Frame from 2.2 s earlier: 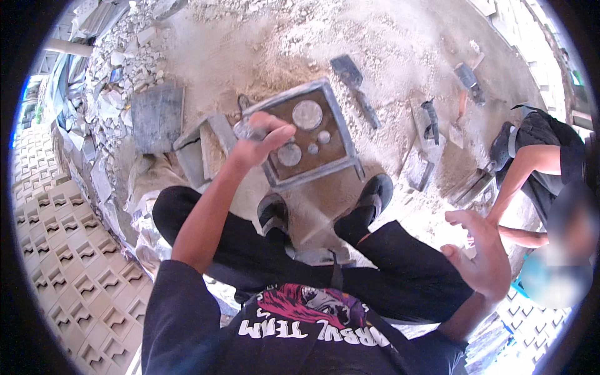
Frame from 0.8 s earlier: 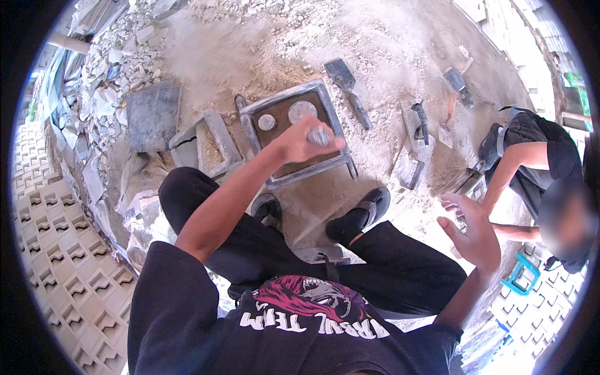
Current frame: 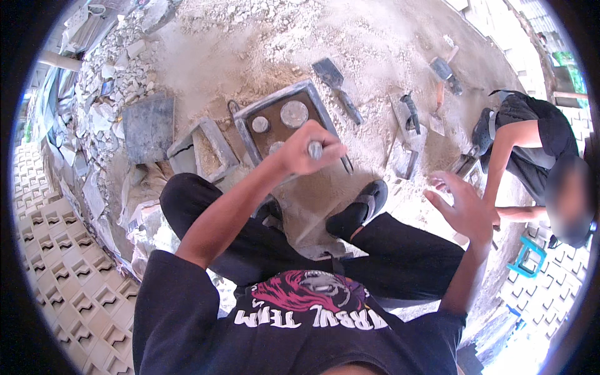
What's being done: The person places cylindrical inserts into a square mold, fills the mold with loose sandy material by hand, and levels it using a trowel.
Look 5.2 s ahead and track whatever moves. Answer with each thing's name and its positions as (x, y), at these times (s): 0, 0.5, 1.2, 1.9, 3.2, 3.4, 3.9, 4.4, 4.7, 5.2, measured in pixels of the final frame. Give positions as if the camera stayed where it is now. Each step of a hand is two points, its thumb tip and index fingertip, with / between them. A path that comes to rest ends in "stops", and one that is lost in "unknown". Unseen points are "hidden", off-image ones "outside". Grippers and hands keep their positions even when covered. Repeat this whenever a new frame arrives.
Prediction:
long-handled metal rammer: (315, 149) (322, 153) (330, 159) (316, 189) (338, 156) (353, 156) (338, 142) (325, 137) (332, 139) (291, 128)
left hand: (345, 153)/(324, 159) (382, 136)/(365, 138) (312, 32)/(303, 32) (249, 22)/(247, 25) (281, 32)/(275, 37) (277, 28)/(270, 34) (269, 23)/(263, 32) (259, 19)/(253, 24) (241, 18)/(238, 23) (247, 17)/(245, 24)
right hand: (429, 194)/(435, 178) (340, 141)/(343, 125) (316, 152)/(333, 167) (288, 178)/(301, 187) (334, 139)/(341, 160) (347, 133)/(351, 154) (345, 119)/(341, 134) (319, 117)/(319, 129) (340, 125)/(336, 137) (284, 111)/(286, 123)

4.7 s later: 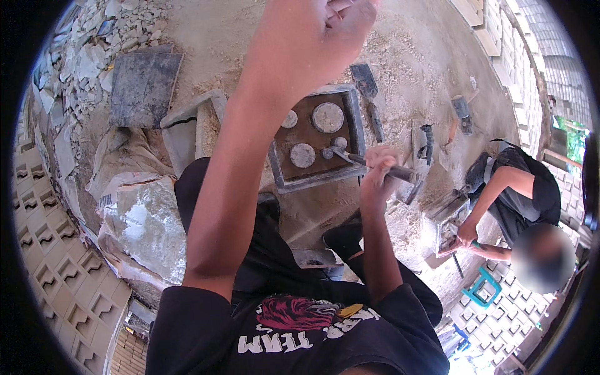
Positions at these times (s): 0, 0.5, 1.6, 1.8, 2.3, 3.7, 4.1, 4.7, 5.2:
long-handled metal rammer: (371, 163) (336, 142) (347, 85) (398, 101) (387, 154) stops
flat square-bladed trowel: (368, 95) (368, 95) (368, 95) (368, 95) (367, 90) (379, 124) (346, 115) (369, 132) (386, 174)
left hand: (373, 4)/(354, 5) (383, 9)/(362, 12) (362, 18)/(342, 19) (378, 40)/(359, 41) (334, 89)/(321, 77) (293, 74)/(281, 77) stops
right hand: (395, 159)/(380, 164) (337, 122)/(332, 135) (341, 59)/(343, 82) (395, 60)/(389, 92) (364, 106)/(368, 113) (368, 156)/(381, 156) (352, 143)/(360, 136) (366, 165)/(376, 162) (385, 193)/(390, 194)

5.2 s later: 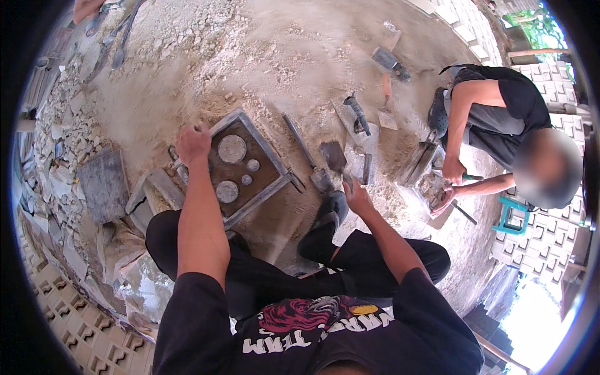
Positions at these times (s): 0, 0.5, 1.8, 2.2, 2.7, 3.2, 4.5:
flat square-bladed trowel: (337, 165) (290, 84) (348, 147) (318, 108) (302, 106) (315, 183) (300, 162)
right hand: (344, 184)/(352, 182) (304, 101)/(315, 98) (358, 166)/(364, 162) (327, 127)/(337, 128) (317, 124)/(329, 124) (331, 206)/(332, 187) (311, 179)/(314, 164)

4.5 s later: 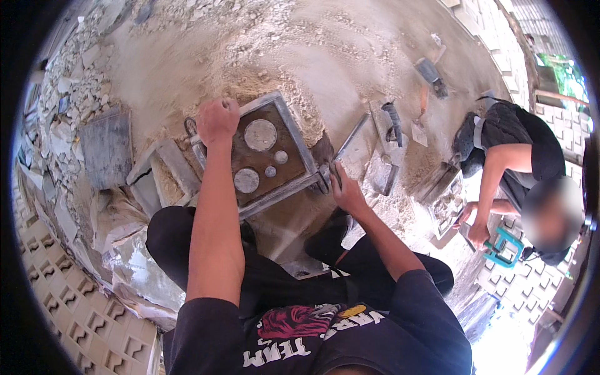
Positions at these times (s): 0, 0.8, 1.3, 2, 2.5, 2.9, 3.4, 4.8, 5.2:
flat square-bladed trowel: (324, 157) (340, 171) (323, 151) (325, 158) (320, 152) (320, 136) (321, 80) (270, 83) (280, 92)
left hand: (228, 101)/(222, 107) (228, 101)/(222, 107) (226, 101)/(219, 107) (224, 102)/(216, 106) (223, 102)/(216, 106) (224, 103)/(216, 107) (224, 101)/(218, 106) (209, 109)/(196, 105) (211, 107)/(201, 102)
right hand: (334, 177)/(339, 163) (354, 194)/(357, 177) (331, 175)/(335, 160) (338, 187)/(342, 171) (336, 180)/(337, 163) (341, 157)/(338, 142) (349, 84)/(340, 70) (302, 95)/(290, 82) (314, 98)/(303, 85)

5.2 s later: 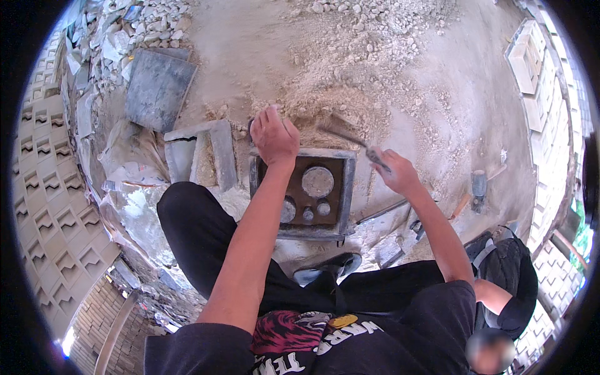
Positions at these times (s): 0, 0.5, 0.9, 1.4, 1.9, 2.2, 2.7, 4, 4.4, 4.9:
flat square-bladed trowel: (352, 139) (360, 113) (274, 75) (295, 107) (365, 87) (273, 98) (310, 125) (341, 111) (274, 102) (285, 70)
left hand: (284, 120)/(275, 107) (265, 125)/(250, 115) (255, 138)/(242, 129) (254, 140)/(243, 130) (255, 141)/(244, 132) (254, 140)/(243, 131) (256, 138)/(246, 129) stops
right hand: (377, 163)/(375, 146) (377, 140)/(382, 124) (289, 82)/(312, 79) (312, 103)/(330, 95) (398, 90)/(394, 79) (309, 105)/(289, 93) (346, 138)/(330, 125) (387, 130)/(362, 115) (306, 117)/(292, 102) (320, 94)/(302, 76)

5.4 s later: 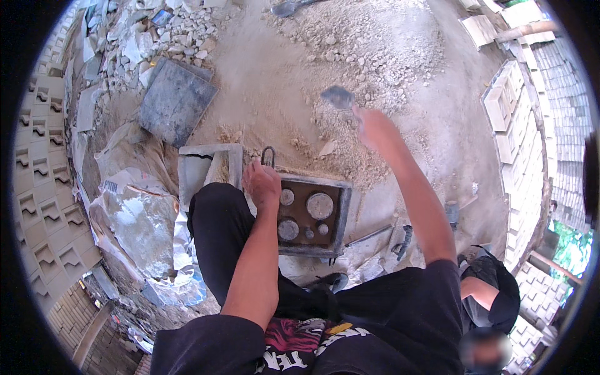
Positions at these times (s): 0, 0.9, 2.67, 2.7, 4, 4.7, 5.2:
flat square-bladed trowel: (344, 100) (343, 174) (395, 171) (399, 173) (381, 188) (379, 198) (374, 162)
left hand: (266, 168)/(258, 159) (262, 167)/(255, 160) (271, 157)/(259, 148) (271, 157)/(259, 147) (295, 163)/(288, 147) (334, 182)/(332, 160) (325, 190)/(328, 169)
right hand: (365, 129)/(358, 115) (357, 185)/(356, 171) (386, 186)/(385, 192) (388, 184)/(382, 192) (377, 199)/(362, 208) (372, 213)/(368, 218) (355, 168)/(346, 179)

